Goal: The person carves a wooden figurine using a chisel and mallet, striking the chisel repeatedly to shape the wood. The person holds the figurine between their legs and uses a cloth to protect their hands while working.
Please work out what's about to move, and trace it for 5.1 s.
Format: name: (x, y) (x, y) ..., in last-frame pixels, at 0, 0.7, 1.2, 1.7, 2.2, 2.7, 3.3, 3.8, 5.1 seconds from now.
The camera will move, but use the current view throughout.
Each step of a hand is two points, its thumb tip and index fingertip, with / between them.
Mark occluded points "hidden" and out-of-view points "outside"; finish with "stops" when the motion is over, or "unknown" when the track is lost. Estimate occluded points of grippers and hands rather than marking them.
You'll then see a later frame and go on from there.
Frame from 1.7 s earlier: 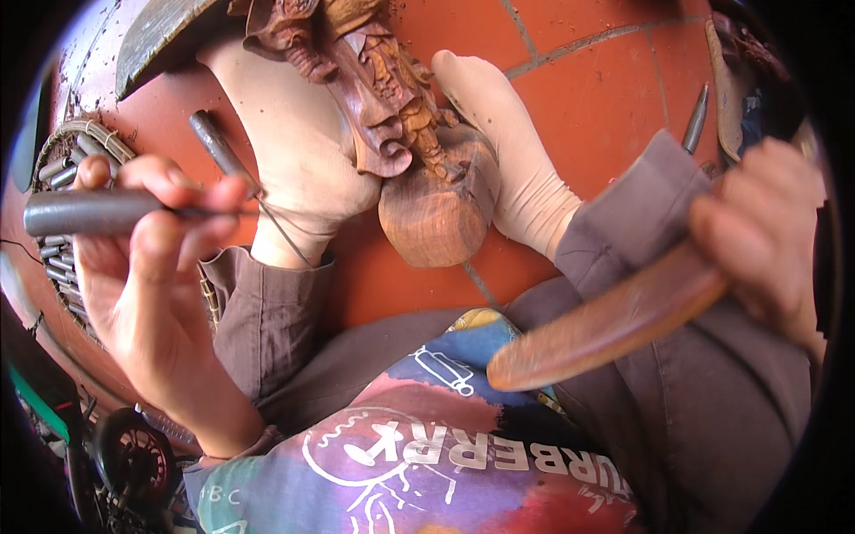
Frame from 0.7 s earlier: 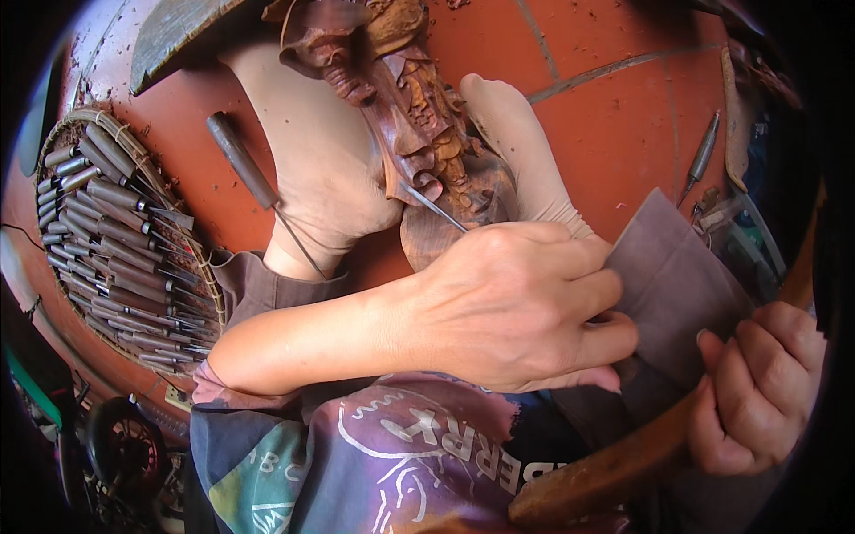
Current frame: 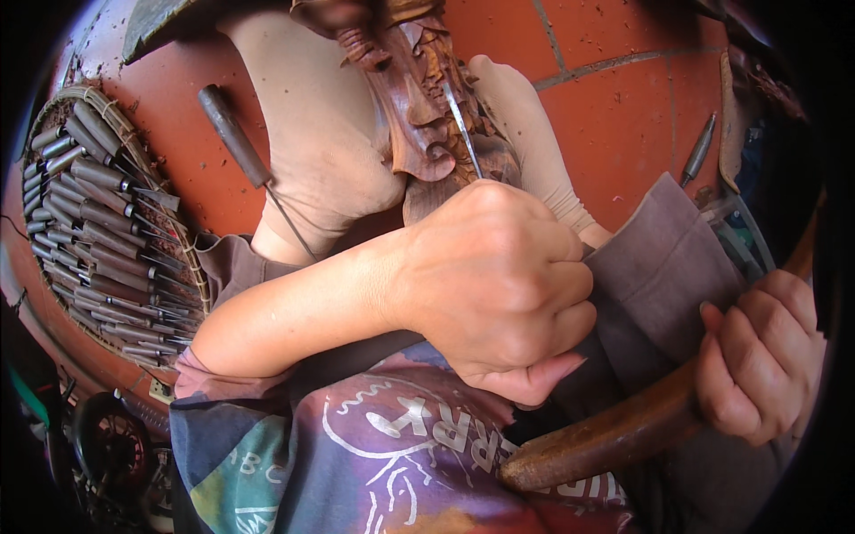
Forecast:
narrow chisel with dark handle: (473, 158) (469, 145) (471, 147) (470, 145) (467, 128) (463, 123) (471, 123) (464, 120) (470, 135)
curved wooden mallet stick: (675, 405) (673, 400) (673, 399) (673, 398) (681, 394) (690, 392) (694, 366) (694, 358) (689, 369)
left hand: (567, 343)/(526, 308) (563, 332)/(524, 300) (558, 338)/(521, 301) (561, 337)/(525, 300) (584, 347)/(542, 304) (572, 338)/(539, 299) (575, 312)/(537, 288) (577, 302)/(535, 284) (597, 365)/(550, 302)
right hand: (709, 312)/(717, 342) (707, 306)/(711, 339) (704, 304)/(711, 338) (707, 299)/(717, 336) (740, 287)/(755, 327) (753, 271)/(772, 301) (763, 285)/(779, 296) (755, 267)/(770, 311) (718, 263)/(733, 298)

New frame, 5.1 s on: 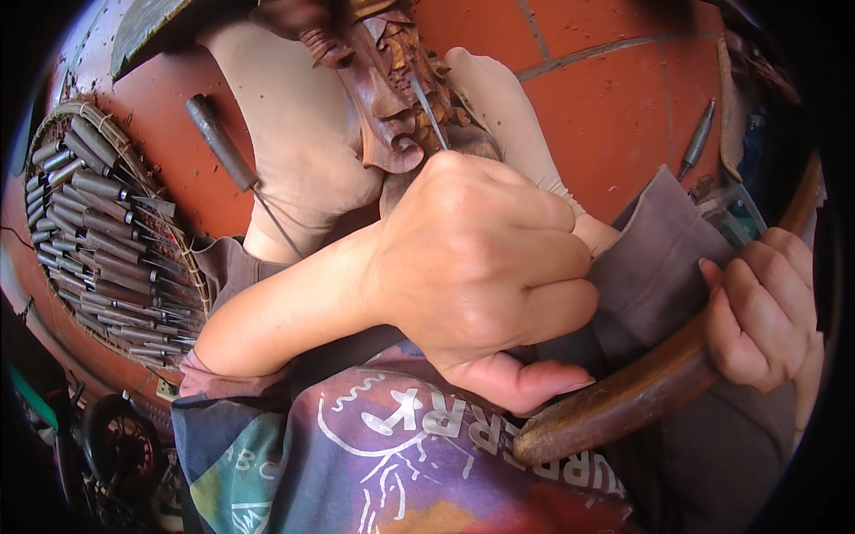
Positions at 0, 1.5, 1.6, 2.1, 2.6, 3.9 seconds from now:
narrow chisel with dark handle: (437, 131) (408, 109) (404, 143) (432, 117) stops
left hand: (575, 363)/(526, 297) (581, 426)/(505, 310) (591, 420)/(511, 315) (583, 306)/(539, 275) (585, 300)/(540, 273) (573, 292)/(532, 274)
right hand: (713, 254)/(728, 291) (710, 260)/(720, 284) (710, 259)/(720, 282) (722, 271)/(728, 281) (722, 281)/(728, 278) (720, 291)/(725, 275)

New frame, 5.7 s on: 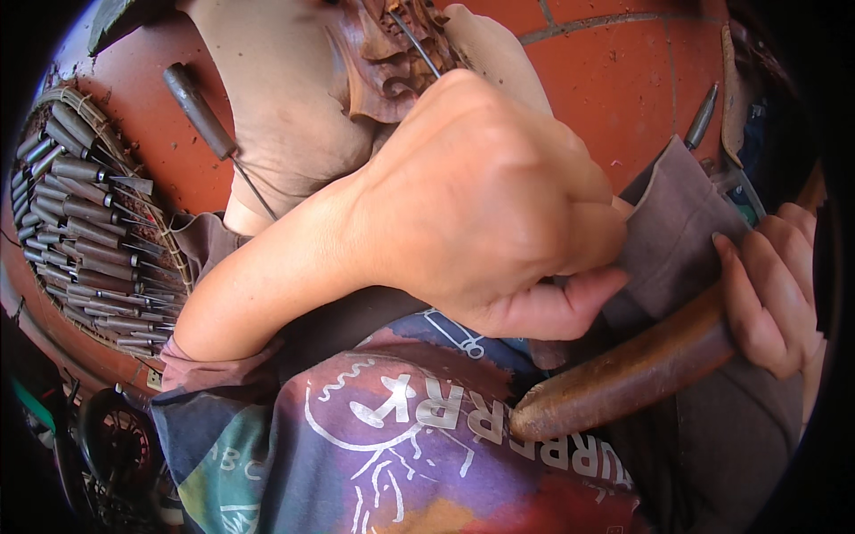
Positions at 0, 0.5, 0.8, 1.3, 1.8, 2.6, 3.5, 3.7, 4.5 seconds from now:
narrow chisel with dark handle: (426, 59) (427, 44) (429, 44) (518, 88) outside outside outside outside (526, 102)
curved wooden mallet stick: (688, 344) (740, 375) (743, 329) hidden hidden hidden hidden hidden (767, 350)
left hand: (595, 263)/(557, 245) (599, 265)/(524, 245) (601, 263)/(530, 241) (755, 215)/(742, 148) unknown

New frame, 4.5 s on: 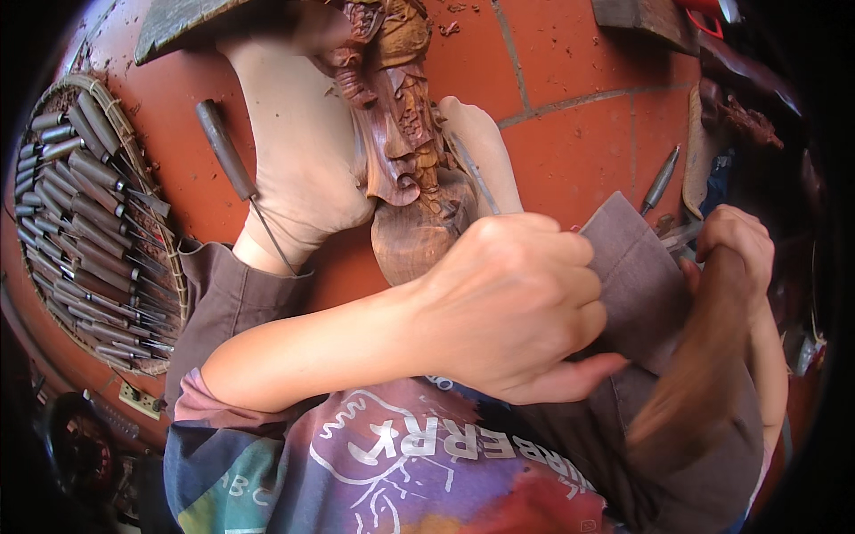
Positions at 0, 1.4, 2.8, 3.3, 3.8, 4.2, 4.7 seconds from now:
narrow chisel with dark handle: (484, 191) (433, 168) (429, 148) (431, 167) (424, 161) (416, 155) (467, 343)
curved wooden mallet stick: (701, 354) (637, 353) (670, 330) (662, 348) (659, 351) (650, 358) (676, 355)
left hand: (583, 361)/(547, 323) (545, 305)/(509, 295) (558, 299)/(517, 292) (545, 319)/(515, 302) (540, 330)/(507, 301) (513, 338)/(470, 300) (515, 339)/(473, 315)
right hand: (688, 265)/(702, 245) (667, 275)/(672, 278) (702, 216)/(737, 241) (692, 249)/(711, 273) (687, 258)/(703, 278) (695, 260)/(723, 294) (705, 256)/(733, 275)

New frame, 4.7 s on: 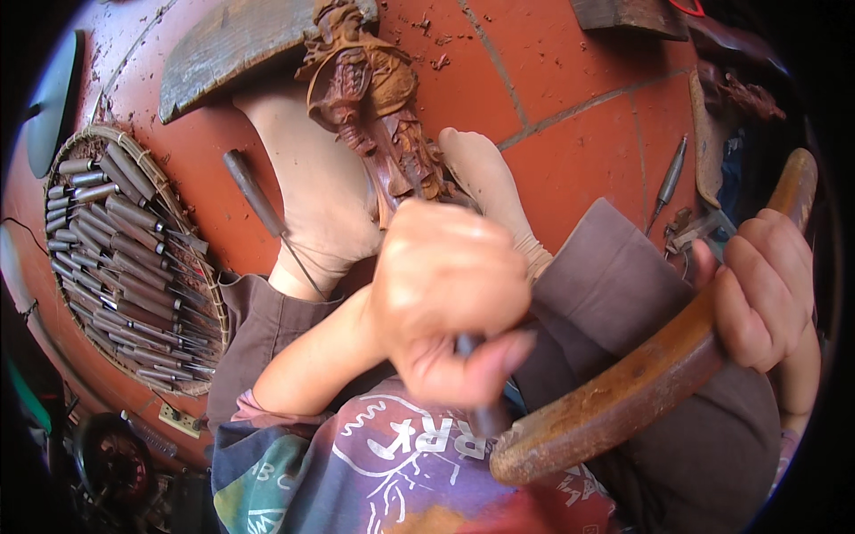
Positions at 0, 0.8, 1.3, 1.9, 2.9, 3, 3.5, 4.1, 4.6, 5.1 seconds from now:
narrow chisel with dark handle: (466, 347) (476, 131) (449, 126) (452, 127) (429, 141) (427, 140) (415, 152) (690, 138) (462, 210) (457, 200)
curved wooden mallet stick: (675, 358) (774, 121) (770, 157) (768, 163) (773, 150) (777, 149) (792, 163) (803, 159) (706, 330) (684, 351)
left hand: (510, 344)/(472, 322) (689, 145)/(654, 107) (662, 93)/(604, 72) (676, 85)/(627, 50) (665, 56)/(614, 5) (668, 58)/(615, 3) (664, 55)/outside (707, 205)/(641, 113) (592, 347)/(538, 314) (568, 322)/(524, 305)
right hand: (704, 256)/(727, 273) (707, 188)/(717, 145) (701, 202)/(721, 168) (703, 214)/(715, 170) (720, 207)/(727, 169) (719, 203)/(728, 164) (729, 208)/(737, 153) (738, 209)/(737, 164) (704, 277)/(710, 249) (706, 315)/(708, 275)

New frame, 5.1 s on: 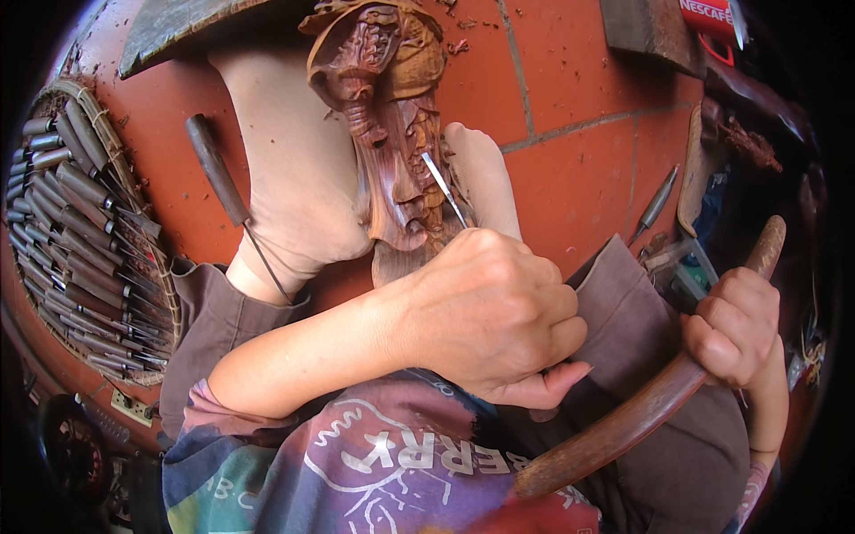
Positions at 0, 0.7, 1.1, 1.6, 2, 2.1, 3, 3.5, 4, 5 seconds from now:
narrow chisel with dark handle: (457, 211) (445, 200) (446, 189) (449, 219) (444, 212) (444, 211) (435, 188) (439, 218) (438, 207) (474, 201)
curved wooden mallet stick: (668, 391) (675, 394) (688, 405) (667, 407) (665, 406) (664, 408) (665, 407) (650, 397) (647, 391) (674, 389)
left hand: (563, 359)/(522, 339) (545, 365)/(511, 343) (552, 371)/(517, 347) (535, 389)/(505, 355) (533, 387)/(501, 350) (533, 387)/(501, 352) (542, 396)/(491, 350) (565, 363)/(522, 347) (566, 342)/(517, 330) (601, 375)/(559, 350)
right hand: (691, 359)/(702, 325) (715, 292)/(725, 327) (718, 287)/(743, 327) (701, 298)/(717, 332) (697, 302)/(710, 335) (694, 308)/(709, 339) (714, 300)/(732, 344) (672, 313)/(686, 338) (669, 319)/(686, 332) (695, 295)/(720, 317)

